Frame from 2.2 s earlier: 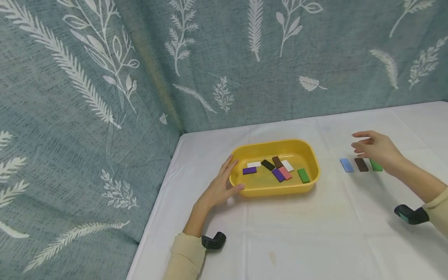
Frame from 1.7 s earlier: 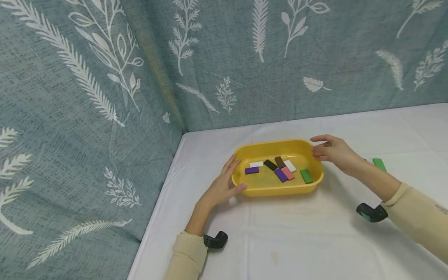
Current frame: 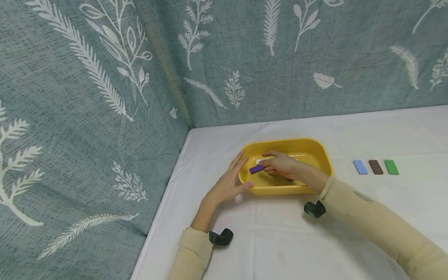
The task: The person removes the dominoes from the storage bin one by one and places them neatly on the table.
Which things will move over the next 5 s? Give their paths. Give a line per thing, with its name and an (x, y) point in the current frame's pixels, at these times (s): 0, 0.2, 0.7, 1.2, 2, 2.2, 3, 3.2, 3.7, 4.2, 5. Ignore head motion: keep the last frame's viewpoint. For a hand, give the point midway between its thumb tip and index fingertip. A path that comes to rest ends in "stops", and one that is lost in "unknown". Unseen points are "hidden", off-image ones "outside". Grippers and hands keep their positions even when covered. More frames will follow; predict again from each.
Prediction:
purple domino: (256, 169) (254, 170) (252, 170) (248, 170) (243, 173) (245, 174) (252, 169) (255, 167) (268, 165) (288, 156) (341, 152)
right hand: (251, 158) (248, 158) (244, 157) (240, 161) (238, 164) (237, 165) (242, 162) (245, 160) (257, 158) (277, 148) (328, 143)

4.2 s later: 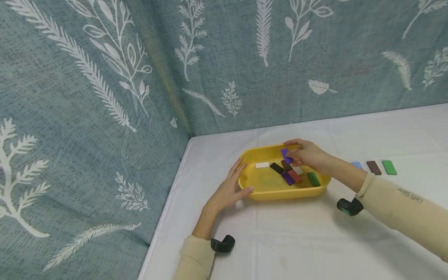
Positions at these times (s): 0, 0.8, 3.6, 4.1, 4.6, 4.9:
purple domino: (287, 156) (337, 149) hidden hidden (407, 171) (407, 171)
right hand: (275, 149) (324, 141) unknown

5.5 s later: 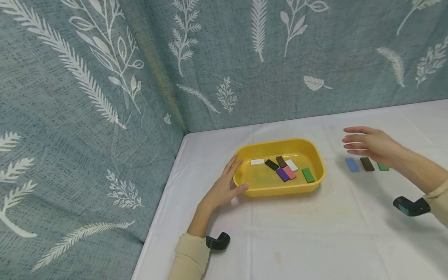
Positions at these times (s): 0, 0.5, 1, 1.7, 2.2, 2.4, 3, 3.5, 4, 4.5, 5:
black domino: (272, 165) (272, 165) (272, 165) (272, 165) (270, 165) (269, 165) (267, 169) (260, 172) (253, 178) (247, 179) (244, 178)
right hand: (333, 133) (311, 134) (289, 145) (263, 148) (257, 151) (256, 152) (253, 155) (249, 159) (244, 164) (240, 165) (236, 168)

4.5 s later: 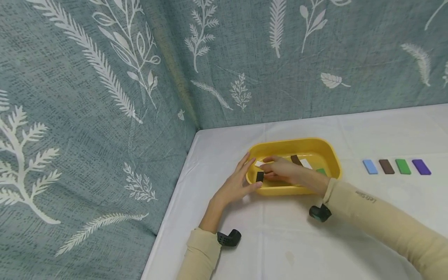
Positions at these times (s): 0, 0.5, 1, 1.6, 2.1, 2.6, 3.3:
black domino: (260, 177) (256, 176) (253, 176) (256, 174) (264, 168) (279, 159) (322, 145)
right hand: (252, 163) (248, 166) (245, 168) (247, 167) (255, 162) (269, 152) (310, 139)

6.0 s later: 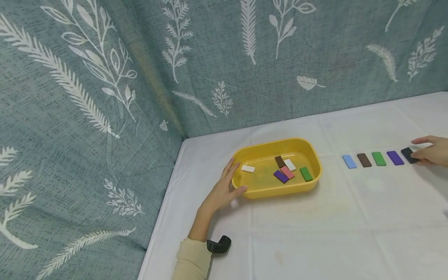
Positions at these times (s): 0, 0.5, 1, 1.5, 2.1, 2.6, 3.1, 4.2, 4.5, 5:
purple domino: (281, 177) (281, 177) (281, 177) (281, 177) (281, 177) (281, 177) (280, 176) (262, 181) (255, 183) (242, 184)

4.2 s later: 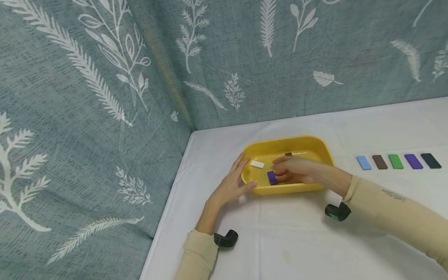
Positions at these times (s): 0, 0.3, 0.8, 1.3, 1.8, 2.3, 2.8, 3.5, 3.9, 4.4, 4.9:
purple domino: (272, 177) (265, 179) (252, 179) (251, 179) (251, 177) (252, 176) (264, 168) (282, 157) (294, 154) (317, 153) (352, 159)
right hand: (262, 165) (256, 166) (244, 168) (240, 170) (241, 170) (242, 169) (253, 162) (270, 151) (282, 149) (304, 146) (337, 152)

